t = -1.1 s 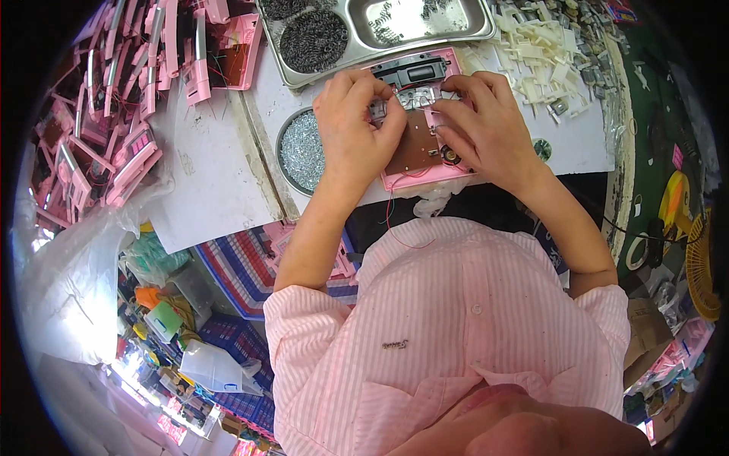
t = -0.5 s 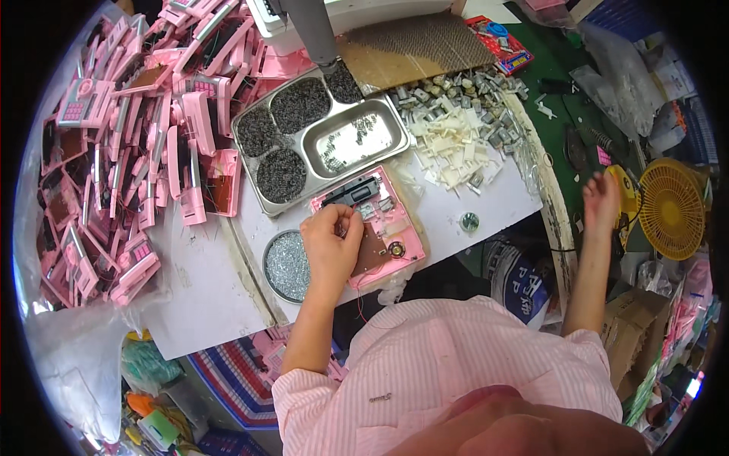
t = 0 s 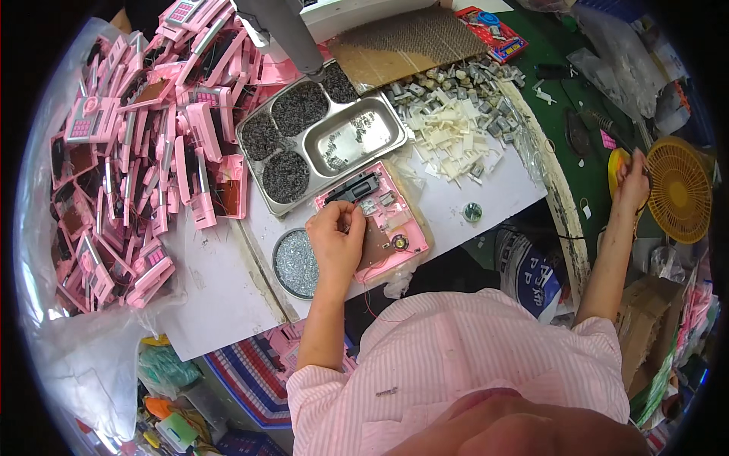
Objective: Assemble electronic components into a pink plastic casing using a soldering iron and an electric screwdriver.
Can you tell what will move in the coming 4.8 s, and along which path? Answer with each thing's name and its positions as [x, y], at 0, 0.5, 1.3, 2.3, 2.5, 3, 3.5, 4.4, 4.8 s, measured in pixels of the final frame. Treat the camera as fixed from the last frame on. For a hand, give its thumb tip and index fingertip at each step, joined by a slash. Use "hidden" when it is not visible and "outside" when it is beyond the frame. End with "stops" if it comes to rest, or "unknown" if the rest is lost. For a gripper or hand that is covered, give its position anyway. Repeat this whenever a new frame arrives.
black-handled soldering iron: [630, 163] [618, 163] [482, 174] [437, 207] [436, 206] [433, 206] [440, 207] [539, 166] [655, 199]
left hand: [359, 210]/[353, 214] [356, 210]/[353, 214] [362, 212]/[357, 214] [364, 208]/[357, 213] [364, 208]/[357, 213] [361, 206]/[355, 208] [364, 209]/[357, 211] [361, 209]/[355, 208] [381, 224]/[379, 206]
right hand: [635, 149]/[632, 157] [635, 190]/[624, 173] [473, 175]/[470, 156] [412, 219]/[410, 204] [412, 217]/[409, 204] [413, 218]/[410, 202] [426, 218]/[423, 200] [540, 167]/[541, 154] [659, 193]/[659, 190]

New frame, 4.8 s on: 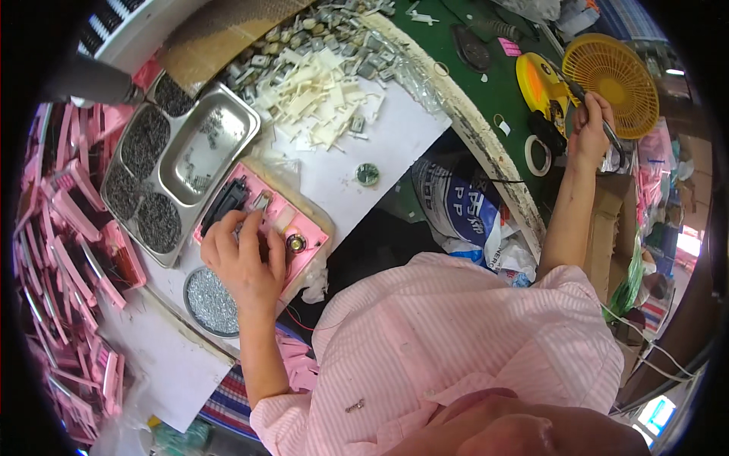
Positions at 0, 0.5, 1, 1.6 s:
black-handled soldering iron: [583, 100] [546, 75] stops
left hand: [269, 231]/[257, 213] [290, 253]/[260, 217] [305, 258]/[270, 209] [302, 269]/[272, 216]
right hand: [588, 94]/[587, 91] [529, 72]/[511, 62] [407, 103]/[394, 96] outside

